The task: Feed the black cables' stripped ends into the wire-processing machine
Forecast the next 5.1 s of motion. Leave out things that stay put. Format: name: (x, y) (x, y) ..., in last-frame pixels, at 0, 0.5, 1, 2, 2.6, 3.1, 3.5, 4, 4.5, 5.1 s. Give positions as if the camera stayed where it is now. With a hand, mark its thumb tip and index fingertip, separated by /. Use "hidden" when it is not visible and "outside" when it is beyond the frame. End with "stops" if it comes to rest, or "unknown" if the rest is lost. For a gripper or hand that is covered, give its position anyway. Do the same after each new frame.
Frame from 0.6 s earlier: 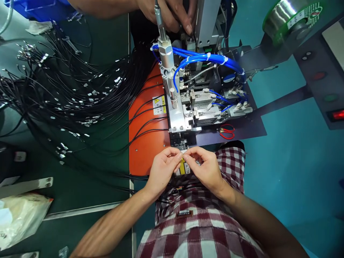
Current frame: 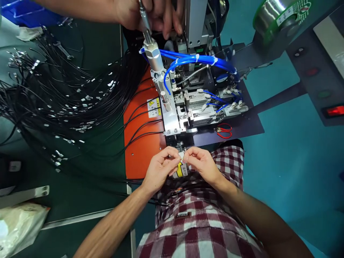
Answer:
black cable with stripped end: (134, 181) (136, 162) stops
left hand: (181, 159)/(179, 161) (171, 151)/(180, 146) stops
right hand: (183, 158)/(187, 162) (184, 142)/(185, 146) stops

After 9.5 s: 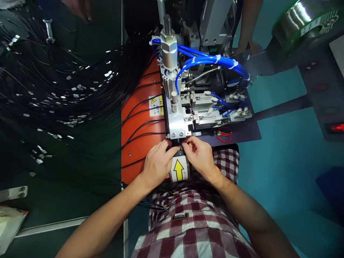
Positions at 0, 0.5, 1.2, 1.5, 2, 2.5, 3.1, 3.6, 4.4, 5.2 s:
black cable with stripped end: (133, 163) (133, 163) (135, 162) (136, 163) (137, 163) (137, 163) (137, 162) (136, 165) (137, 164) (134, 128)
left hand: (172, 152)/(179, 147) (173, 152)/(179, 147) (174, 155)/(180, 148) (173, 155)/(179, 148) (173, 154)/(181, 147) (175, 155)/(181, 146) (175, 154)/(181, 147) (171, 154)/(181, 147) (173, 154)/(181, 146) (149, 146)/(156, 134)
right hand: (185, 144)/(185, 147) (187, 144)/(186, 147) (184, 149)/(184, 153) (189, 147)/(188, 151) (186, 141)/(187, 148) (187, 142)/(187, 146) (186, 141)/(186, 147) (186, 142)/(186, 148) (187, 142)/(187, 147) (210, 146)/(204, 149)

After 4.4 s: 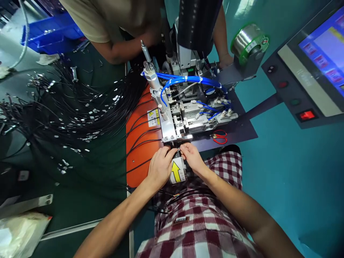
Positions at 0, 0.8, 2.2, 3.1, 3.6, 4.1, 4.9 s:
black cable with stripped end: (138, 166) (135, 137) (140, 138) stops
black cable with stripped end: hidden hidden (119, 198) (131, 182) (133, 174) (132, 176) (131, 173)
left hand: (170, 156)/(176, 149) (147, 151)/(153, 140) (148, 196)/(153, 194) (171, 177)/(173, 175) (179, 167)/(175, 170) (178, 166)/(174, 171) (175, 168)/(175, 173)
right hand: (180, 145)/(182, 150) (202, 147)/(198, 150) (185, 178)/(187, 182) (177, 168)/(177, 166) (186, 160)/(185, 163) (182, 163)/(183, 164) (178, 165)/(180, 167)

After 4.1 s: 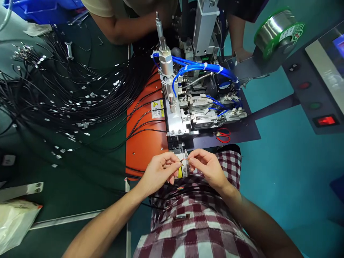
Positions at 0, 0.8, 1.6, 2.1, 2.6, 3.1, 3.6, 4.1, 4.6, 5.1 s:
left hand: (184, 163)/(179, 168) (182, 165)/(180, 169) (182, 157)/(181, 158) (180, 154)/(177, 156) (178, 153)/(177, 156) (178, 154)/(178, 158) (179, 154)/(177, 158) (184, 161)/(180, 164) stops
right hand: (189, 160)/(189, 161) (185, 161)/(186, 163) (183, 159)/(185, 163) (180, 157)/(179, 161) (180, 159)/(180, 164) (182, 160)/(182, 158) (182, 158)/(183, 161) (185, 160)/(183, 162) (183, 158)/(181, 161) (183, 159)/(185, 163)

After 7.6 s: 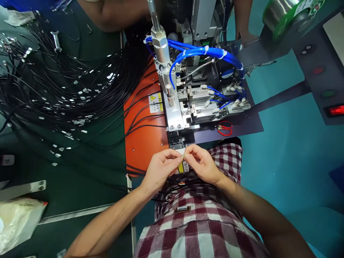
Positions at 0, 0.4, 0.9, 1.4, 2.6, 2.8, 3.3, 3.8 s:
left hand: (183, 156)/(181, 159) (183, 157)/(180, 160) (184, 158)/(181, 162) stops
right hand: (184, 155)/(186, 159) (183, 161)/(184, 165) (188, 157)/(186, 159) (185, 158)/(187, 161) (188, 158)/(188, 160) (187, 161)/(188, 164) (186, 159)/(186, 161) (187, 157)/(189, 162)

